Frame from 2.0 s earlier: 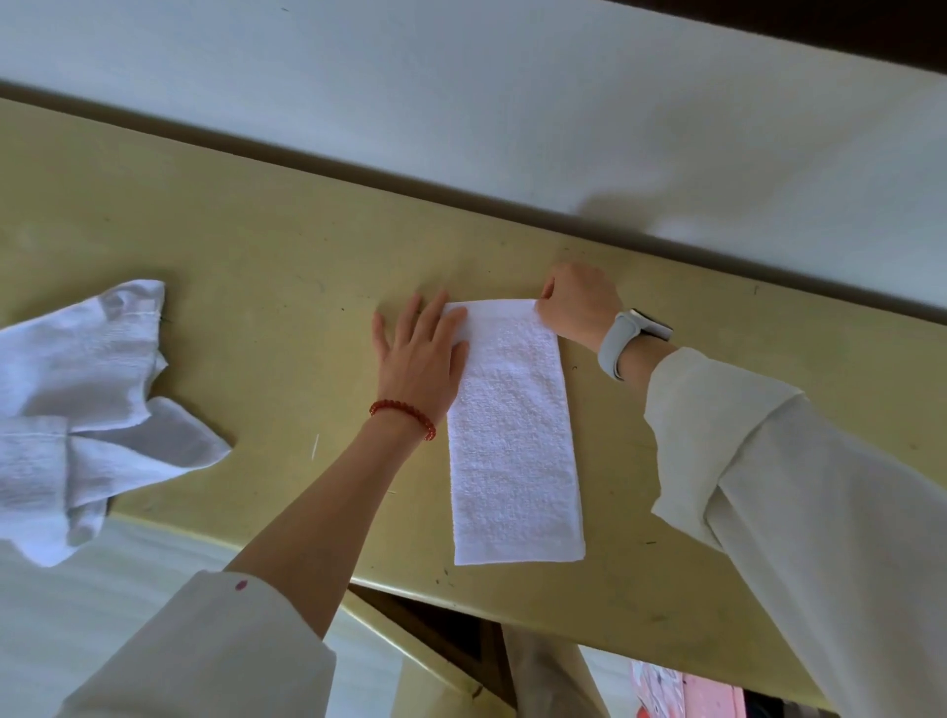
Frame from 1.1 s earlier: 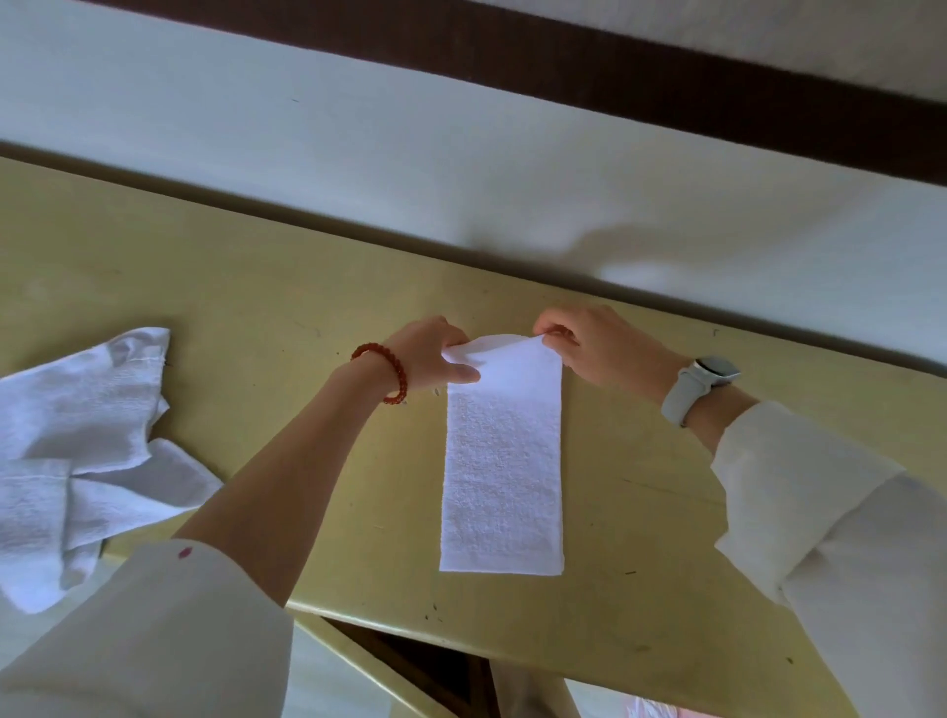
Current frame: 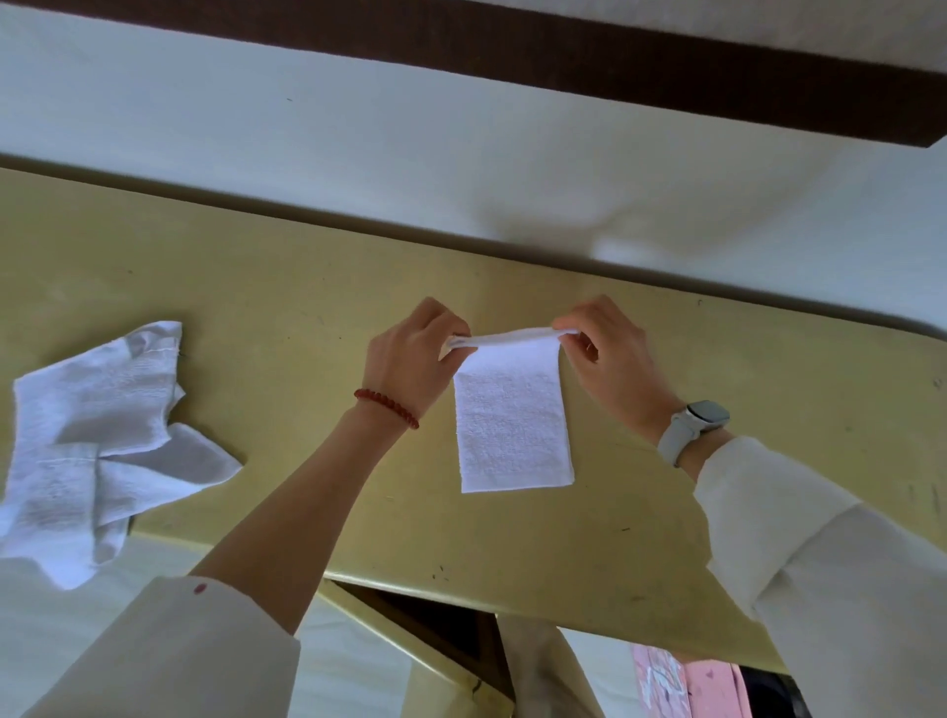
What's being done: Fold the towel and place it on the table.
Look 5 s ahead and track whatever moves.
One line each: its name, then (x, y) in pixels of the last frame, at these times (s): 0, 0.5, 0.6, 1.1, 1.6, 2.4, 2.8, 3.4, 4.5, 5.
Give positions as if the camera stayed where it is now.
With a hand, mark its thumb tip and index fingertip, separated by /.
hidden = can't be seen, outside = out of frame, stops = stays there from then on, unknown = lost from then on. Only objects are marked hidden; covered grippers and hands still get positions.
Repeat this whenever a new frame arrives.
small white towel: (512, 407) (513, 431) (512, 433) (514, 439) (518, 440) (515, 454) (538, 444) (537, 440) outside hidden
left hand: (466, 339)/(458, 345) (468, 475)/(474, 472) (467, 480)/(473, 477) (474, 486)/(463, 491) (487, 434)/(484, 403) (483, 472)/(465, 477) (500, 471)/(503, 448) (498, 478)/(507, 453) outside unknown
right hand: (567, 328)/(558, 328) (571, 463)/(560, 459) (570, 473)/(558, 467) (569, 486)/(557, 481) (546, 425)/(538, 393) (591, 463)/(554, 438) (583, 429)/(568, 399) (576, 446)/(591, 457) outside unknown

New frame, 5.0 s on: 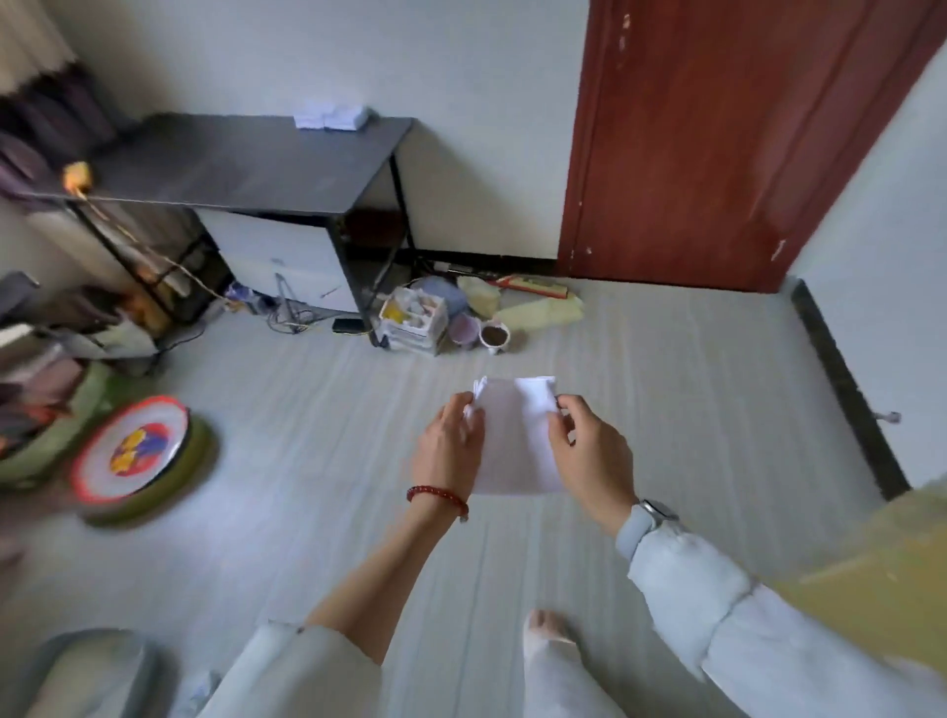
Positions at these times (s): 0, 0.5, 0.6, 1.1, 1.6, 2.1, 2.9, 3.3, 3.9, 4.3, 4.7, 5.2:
small white towel: (516, 435) (305, 258) (281, 243) (202, 165) (241, 127) (272, 96) (304, 113) (304, 115) (297, 107) (297, 107) hidden hidden
left hand: (473, 407)/(471, 397) (267, 245)/(267, 246) (243, 232)/(244, 235) (174, 152)/(178, 157) (226, 114)/(232, 118) (259, 85)/(262, 91) (292, 103)/(294, 108) (293, 108)/(294, 108) (286, 90)/(293, 91) (323, 82)/(332, 87) (391, 144)/(405, 151) (553, 256)/(566, 271)
right hand: (556, 409)/(556, 408) (326, 231)/(329, 232) (300, 218)/(304, 218) (220, 150)/(223, 154) (257, 119)/(257, 122) (285, 90)/(288, 94) (321, 106)/(322, 109) (310, 114)/(315, 112) (300, 92)/(305, 97) (334, 84)/(342, 88) (382, 165)/(395, 167) (524, 299)/(538, 306)

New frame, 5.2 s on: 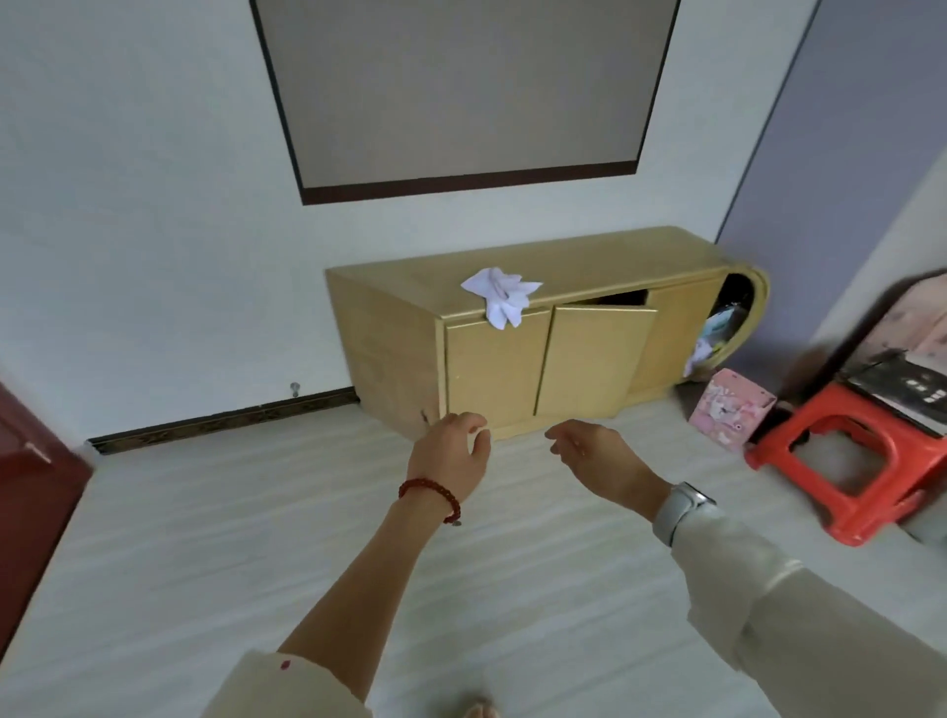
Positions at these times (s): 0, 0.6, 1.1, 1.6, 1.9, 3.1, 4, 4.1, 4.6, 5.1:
small white towel: (506, 299) (506, 299) (506, 299) (508, 284) (526, 247) (587, 226) (584, 275) stops
left hand: (482, 430)/(484, 424) (527, 279)/(527, 281) (522, 277)/(511, 272) (507, 269)/(501, 257) (516, 237)/(516, 236) (573, 220)/(573, 220) (551, 260)/(551, 263) (549, 260)/(549, 262) (548, 264)/(549, 261) (579, 258)/(571, 260)
right hand: (561, 438)/(544, 438) (573, 279)/(563, 283) (552, 273)/(543, 272) (536, 266)/(535, 270) (551, 227)/(548, 229) (624, 217)/(620, 219) (603, 241)/(599, 245) (602, 243)/(598, 247) (599, 248)/(597, 251) (591, 257)/(584, 258)

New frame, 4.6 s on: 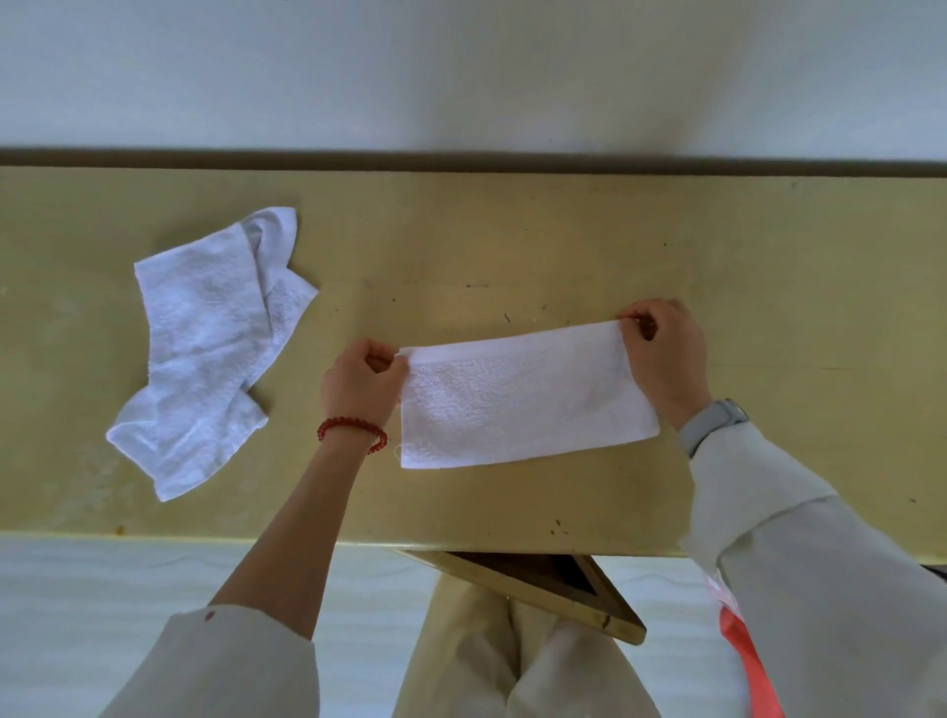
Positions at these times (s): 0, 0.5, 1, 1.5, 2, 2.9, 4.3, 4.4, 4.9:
small white towel: (524, 397) (529, 394) (521, 393) (520, 400) (523, 400) (552, 417) (577, 372) stops
left hand: (400, 357)/(400, 359) (500, 391)/(496, 352) (493, 407)/(478, 363) (530, 411)/(526, 372) (534, 408)/(535, 359) (534, 398)/(537, 374) (530, 409)/(528, 416) (530, 410)/(527, 418) (537, 424)/(533, 422)
right hand: (634, 315)/(625, 311) (558, 378)/(554, 342) (615, 391)/(611, 358) (636, 389)/(651, 414) (633, 395)/(662, 415) (649, 348)/(656, 357) (636, 430)/(625, 427) (636, 433)/(625, 429) (646, 445)/(634, 425)

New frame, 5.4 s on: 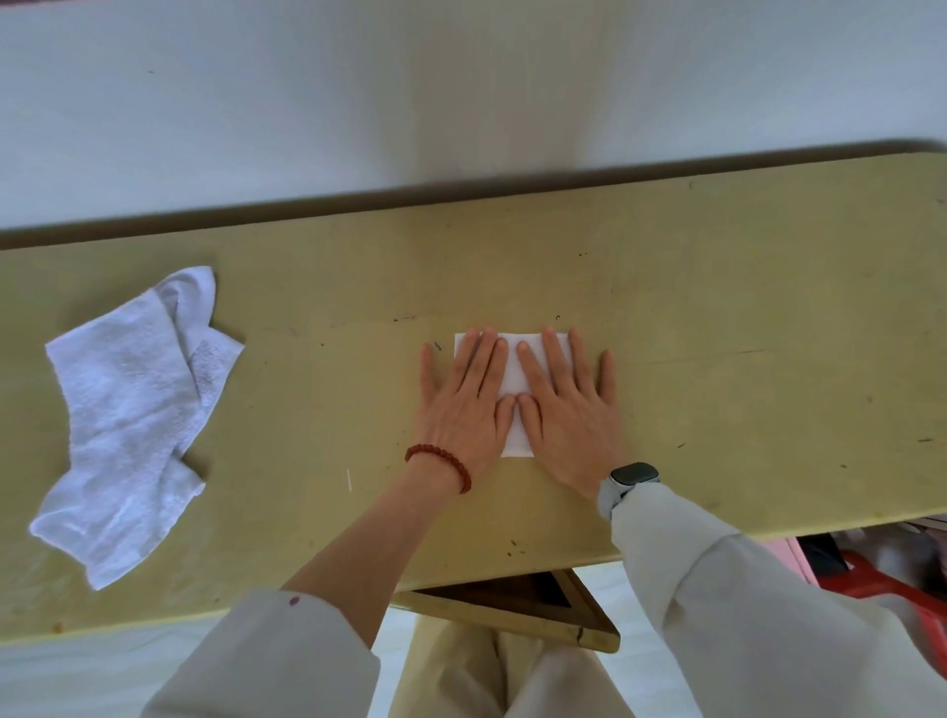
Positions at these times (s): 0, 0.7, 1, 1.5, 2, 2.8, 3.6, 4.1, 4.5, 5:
small white towel: (515, 392) (483, 391) (498, 391) (497, 390) (348, 420) outside hidden hidden hidden hidden
left hand: (498, 397)/(479, 353) (485, 456)/(467, 473) (478, 440)/(472, 382) (477, 431)/(472, 374) (320, 432)/(325, 410) outside unknown
right hand: (522, 392)/(527, 351) (537, 357)/(492, 333) (570, 396)/(563, 410) (537, 407)/(541, 420) (376, 445)/(375, 442) outside unknown

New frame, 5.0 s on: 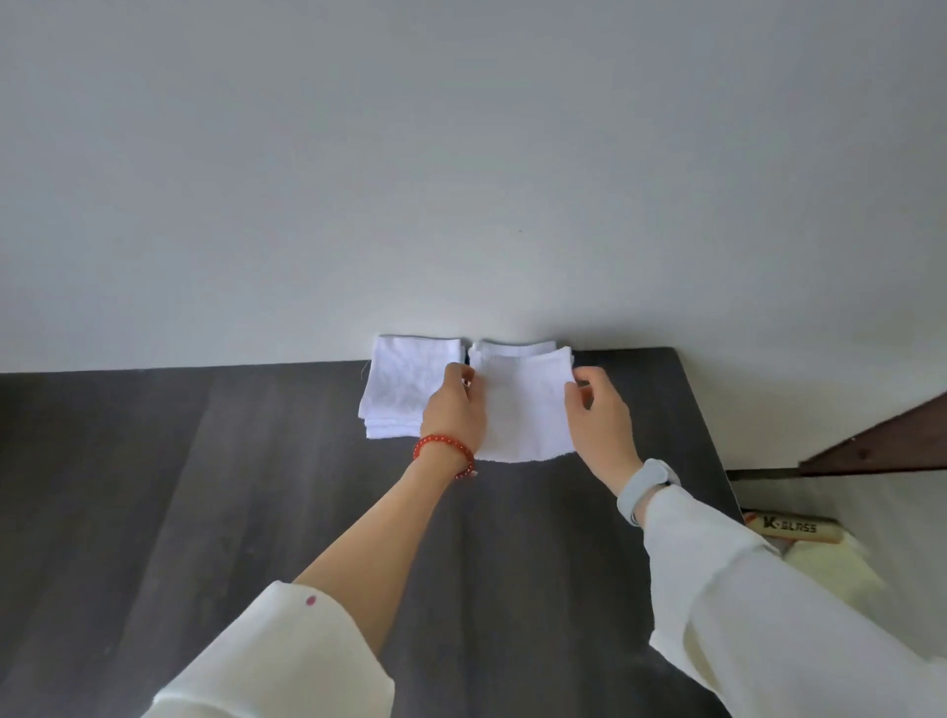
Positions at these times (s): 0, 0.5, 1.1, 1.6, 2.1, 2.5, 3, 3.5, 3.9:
small white towel: (522, 406) (518, 386) (519, 386) (508, 398) (508, 398) hidden hidden hidden hidden
left hand: (473, 380)/(471, 374) (474, 352)/(469, 349) (498, 375)/(487, 340) (557, 522)/(545, 468) outside unknown
right hand: (570, 380)/(567, 374) (555, 364)/(558, 360) (539, 379)/(542, 345) (662, 535)/(642, 505) unknown

